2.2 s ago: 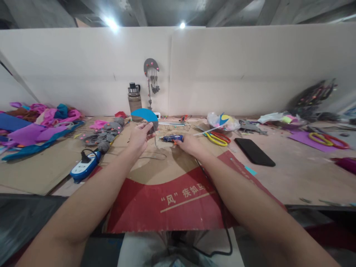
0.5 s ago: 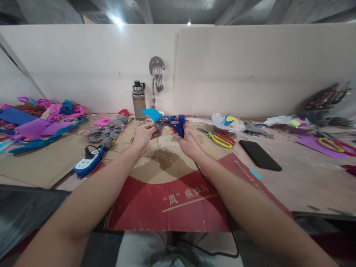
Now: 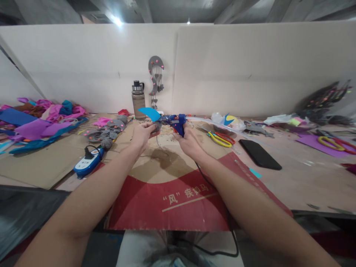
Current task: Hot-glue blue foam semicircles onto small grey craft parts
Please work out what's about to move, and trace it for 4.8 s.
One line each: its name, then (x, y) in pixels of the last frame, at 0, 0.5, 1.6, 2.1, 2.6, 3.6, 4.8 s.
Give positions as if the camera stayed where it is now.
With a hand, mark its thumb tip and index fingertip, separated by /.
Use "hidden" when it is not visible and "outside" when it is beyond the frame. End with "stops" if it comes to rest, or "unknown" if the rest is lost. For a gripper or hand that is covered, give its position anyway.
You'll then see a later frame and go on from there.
blue foam crescent with grey craft part: (152, 115) (150, 114) (150, 114) (153, 114) (155, 117) (162, 116) (164, 117)
blue hot glue gun: (179, 121) (179, 120) (179, 120) (178, 121) (182, 119) (176, 136) (176, 136)
left hand: (158, 124)/(157, 126) (157, 123)/(155, 125) (157, 122)/(155, 124) (160, 124)/(158, 126) (161, 125)/(159, 127) (165, 125)/(165, 125) (168, 126)/(167, 129)
right hand: (174, 132)/(175, 119) (175, 132)/(176, 117) (175, 132)/(176, 118) (173, 133)/(173, 121) (177, 127)/(180, 123) (163, 136)/(166, 129) (175, 126)/(177, 129)

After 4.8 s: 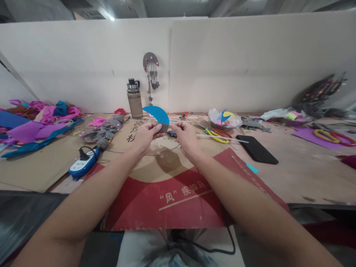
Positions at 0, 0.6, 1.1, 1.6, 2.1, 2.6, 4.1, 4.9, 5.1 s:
blue foam crescent with grey craft part: (159, 116) (159, 115) (161, 118) (170, 120) (169, 121) (170, 122) (133, 100) (153, 119) (153, 120)
blue hot glue gun: (172, 134) (172, 134) hidden hidden hidden hidden (179, 125) (175, 117) (172, 119)
left hand: (164, 124)/(163, 127) (161, 123)/(162, 124) (163, 125)/(164, 127) (170, 132)/(166, 129) (162, 126)/(160, 127) (167, 127)/(163, 128) (132, 107)/(131, 109) (153, 121)/(151, 125) (154, 123)/(152, 126)
right hand: (171, 124)/(172, 127) (169, 124)/(171, 127) (167, 127)/(170, 130) (167, 126)/(172, 130) (167, 128)/(169, 131) (167, 129)/(168, 132) (178, 134)/(180, 133) (170, 127)/(171, 122) (168, 130)/(167, 121)

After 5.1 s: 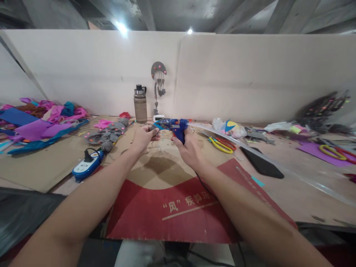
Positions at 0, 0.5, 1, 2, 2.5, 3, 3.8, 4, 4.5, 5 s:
left hand: (160, 128)/(158, 131) (162, 129)/(159, 132) (161, 129)/(159, 131) (162, 129)/(160, 132) (163, 127)/(159, 131) (162, 127)/(157, 128) (160, 126)/(156, 128) (159, 126)/(155, 127) (157, 125)/(153, 126) (154, 123)/(151, 124)

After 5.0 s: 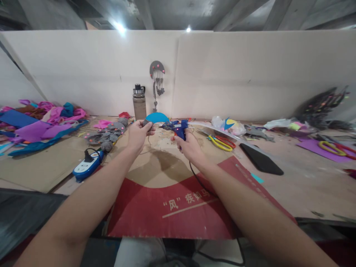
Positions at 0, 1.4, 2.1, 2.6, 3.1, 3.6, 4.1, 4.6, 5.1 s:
blue foam crescent with grey craft part: (156, 119) (173, 123) (175, 124) (177, 127) (173, 132) (169, 128) (164, 122) (167, 123) (167, 123)
blue hot glue gun: (179, 127) (176, 143) stops
left hand: (153, 122)/(150, 124) (168, 128)/(166, 130) (167, 126)/(166, 130) (168, 127)/(166, 131) (172, 132)/(168, 135) (174, 136)/(171, 134) (169, 132)/(166, 132) (171, 134)/(171, 135) (171, 131)/(171, 134)
right hand: (176, 137)/(175, 133) (175, 129)/(176, 133) (173, 129)/(175, 132) (172, 133)/(174, 135) (171, 134)/(173, 136) (171, 133)/(171, 135) (176, 131)/(178, 130) (177, 131)/(175, 132) (175, 133)/(174, 133)

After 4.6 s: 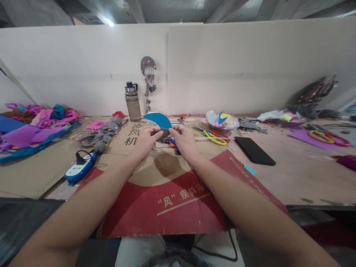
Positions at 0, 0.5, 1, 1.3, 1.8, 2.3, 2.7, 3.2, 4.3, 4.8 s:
blue foam crescent with grey craft part: (160, 121) (160, 121) (141, 112) (121, 100) (140, 107) (140, 112) (151, 122) (159, 130) stops
ball of grey yarn: (100, 148) (100, 148) (100, 148) (100, 148) (100, 148) (100, 148) (100, 148) (100, 148) (106, 152) (107, 155)
left hand: (164, 132)/(164, 133) (164, 129)/(164, 132) (147, 119)/(145, 121) (127, 107)/(129, 110) (143, 115)/(145, 117) (143, 120)/(145, 121) (153, 127)/(152, 133) (160, 136)/(159, 139) (159, 134)/(158, 137) unknown
right hand: (170, 128)/(168, 130) (167, 130)/(167, 131) (163, 133)/(171, 125) (171, 127)/(174, 129) (156, 140)/(163, 150) (155, 152)/(156, 154) (150, 174)/(156, 182) (100, 147)/(103, 144) (108, 147)/(105, 146) (107, 138)/(111, 140)

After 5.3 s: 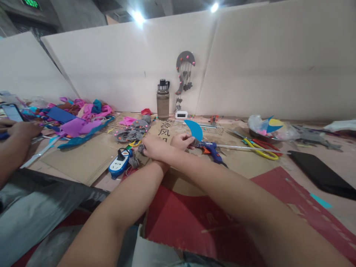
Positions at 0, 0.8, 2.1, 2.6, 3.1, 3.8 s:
right hand: (148, 149)/(145, 149) (144, 147)/(138, 145) (142, 152)/(140, 150) unknown

